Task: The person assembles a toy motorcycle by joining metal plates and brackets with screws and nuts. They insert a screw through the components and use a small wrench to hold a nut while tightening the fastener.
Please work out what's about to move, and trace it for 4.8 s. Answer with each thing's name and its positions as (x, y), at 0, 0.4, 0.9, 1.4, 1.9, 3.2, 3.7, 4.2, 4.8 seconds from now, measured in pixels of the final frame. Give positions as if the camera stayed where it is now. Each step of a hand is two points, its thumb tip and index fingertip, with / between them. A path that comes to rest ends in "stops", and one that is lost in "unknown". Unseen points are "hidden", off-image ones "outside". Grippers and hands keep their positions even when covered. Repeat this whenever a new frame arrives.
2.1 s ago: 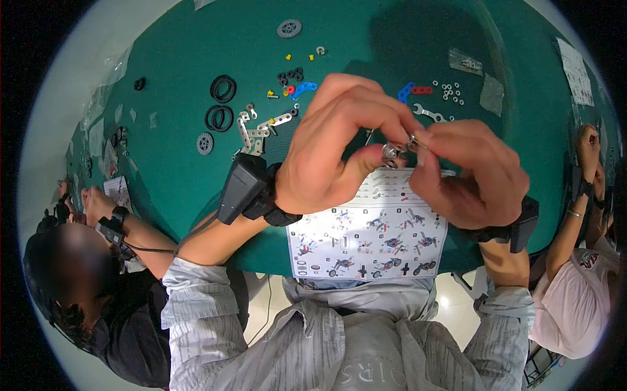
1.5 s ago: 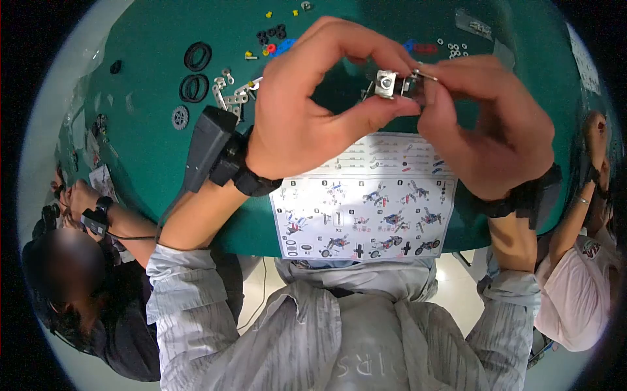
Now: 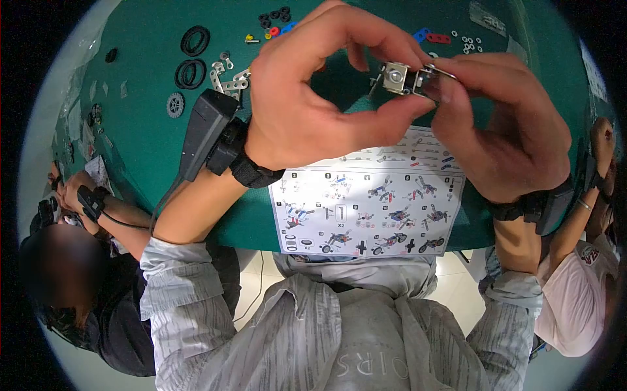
metal bracket assembly with blue strip: (399, 79) (399, 79) (399, 79) (401, 92) (403, 101) hidden (398, 91) stops
short perforated metal plate: (442, 72) (441, 71) (442, 72) (440, 79) (442, 86) (443, 79) (444, 80) (444, 79) (433, 77)
left hand: (410, 118)/(406, 59) (410, 116)/(409, 61) (408, 113)/(407, 57) (393, 105)/(406, 61) (404, 110)/(413, 67) unknown

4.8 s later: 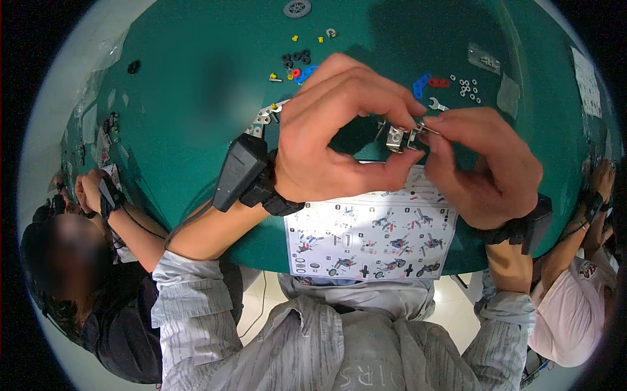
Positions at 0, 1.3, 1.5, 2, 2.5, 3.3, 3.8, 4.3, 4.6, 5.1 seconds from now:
metal bracket assembly with blue strip: (399, 139) (406, 123) (407, 124) (381, 99) (400, 122) hidden hidden hidden hidden hidden
short perforated metal plate: (430, 130) (437, 101) (437, 106) (445, 97) (459, 86) (457, 81) (455, 77) (462, 74) (465, 71) (470, 80)
small silver screw: (420, 126) (428, 101) (427, 104) (434, 97) hidden hidden hidden hidden hidden hidden
left hand: (399, 147)/(408, 119) (399, 130)/(406, 102) (399, 129)/(406, 104) (371, 104)/(382, 89) (392, 128)/(411, 114) (422, 155)/(433, 145) (424, 153)/(439, 141) (427, 144)/(440, 136) (428, 151)/(440, 143) (439, 100)/(454, 94)
right hand: (434, 134)/(437, 120) (439, 110)/(444, 95) (438, 111)/(444, 96) (447, 90)/(448, 88) (464, 86)/(463, 81) (464, 85)/(464, 79) (461, 86)/(461, 79) (467, 80)/(466, 75) (470, 75)/(469, 72) (479, 75)/(476, 70)

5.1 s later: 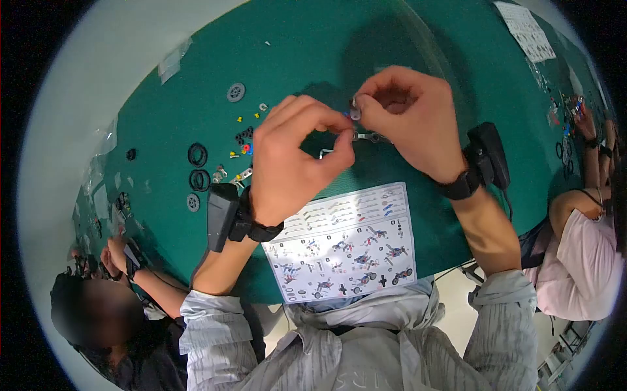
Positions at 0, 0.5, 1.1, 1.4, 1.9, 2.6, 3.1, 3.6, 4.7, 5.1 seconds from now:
short perforated metal plate: (355, 111) (352, 113) (350, 112) (348, 113) (348, 112) (347, 113) (347, 114) (345, 114) stops
left hand: (336, 139)/(341, 131) (332, 133)/(327, 123) (331, 131)/(326, 122) (334, 132)/(328, 122) (335, 129)/(335, 113) (332, 129)/(336, 116) (330, 128)/(334, 117) (328, 126)/(333, 118) (329, 133)/(331, 118) (327, 132)/(329, 116)
right hand: (358, 104)/(360, 99) (353, 121)/(355, 110) (349, 121)/(350, 110) (348, 123)/(348, 111) (347, 121)/(347, 110) (348, 123)/(347, 111) (349, 123)/(347, 111) (349, 123)/(344, 109) (348, 129)/(347, 117) (348, 128)/(343, 114)

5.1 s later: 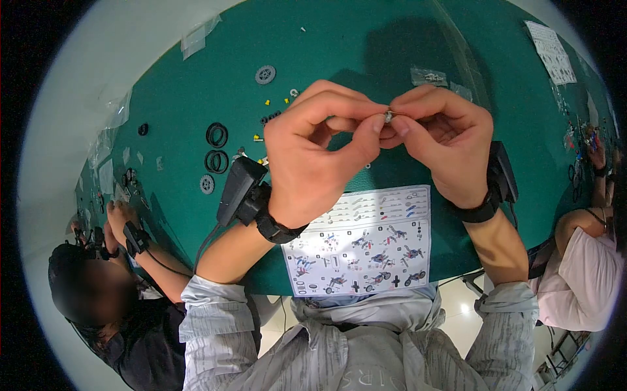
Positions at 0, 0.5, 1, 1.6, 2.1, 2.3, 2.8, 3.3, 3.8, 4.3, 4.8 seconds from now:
short perforated metal plate: (392, 114) (399, 111) (396, 111) (392, 101) (396, 108) (392, 109) (394, 110) (388, 108) (332, 67) (337, 74) (367, 109)
small silver screw: (389, 115) (392, 112) (389, 111) (385, 102) (387, 111) (384, 111) (385, 113) (380, 111) hidden hidden hidden
left hand: (373, 126)/(378, 111) (376, 124)/(381, 103) (370, 122)/(376, 105) (365, 110)/(362, 97) (373, 116)/(371, 104) (371, 114)/(369, 103) (365, 116)/(372, 105) (365, 116)/(366, 102) (318, 78)/(326, 71) (317, 84)/(329, 78) (345, 119)/(348, 111)
right hand: (397, 125)/(393, 111) (400, 122)/(397, 103) (398, 124)/(395, 104) (398, 113)/(389, 96) (399, 121)/(397, 101) (397, 121)/(395, 101) (391, 122)/(396, 106) (403, 118)/(405, 103) unknown

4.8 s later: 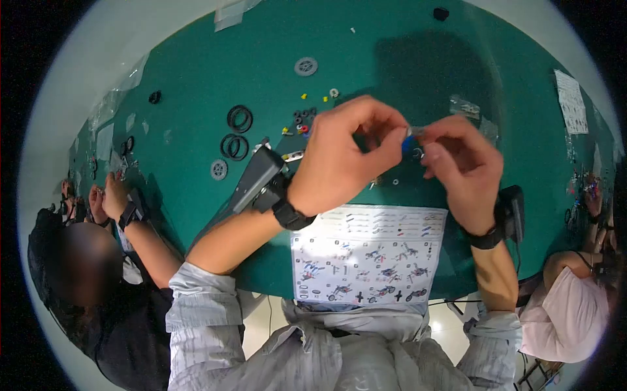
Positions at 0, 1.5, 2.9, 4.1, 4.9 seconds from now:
metal bracket assembly with blue strip: (375, 182) (375, 170) (395, 118) (391, 109) (377, 110)
short perforated metal plate: (417, 130) (441, 131) (439, 122) (432, 138) (430, 139)
left hand: (395, 135)/(399, 127) (358, 168)/(366, 152) (378, 129)/(387, 114) (382, 115)/(411, 126) (367, 89)/(387, 127)
right hand: (427, 146)/(426, 129) (454, 133)/(450, 127) (452, 125)/(448, 121) (441, 143)/(443, 136) (440, 143)/(443, 136)

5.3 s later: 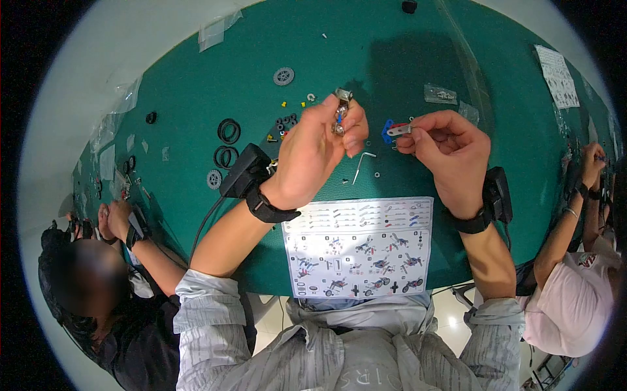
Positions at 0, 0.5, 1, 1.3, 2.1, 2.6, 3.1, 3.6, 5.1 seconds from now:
metal bracket assembly with blue strip: (341, 111) (345, 116) (343, 117) (348, 114) (359, 122) (376, 122) (377, 130) (374, 134) (342, 100)
left hand: (332, 91)/(342, 129) (338, 98)/(345, 133) (336, 102)/(343, 134) (334, 97)/(364, 122) (351, 121)/(381, 112) (373, 136)/(371, 119) (374, 144)/(375, 128) (371, 141)/(362, 115) (343, 96)/(383, 98)

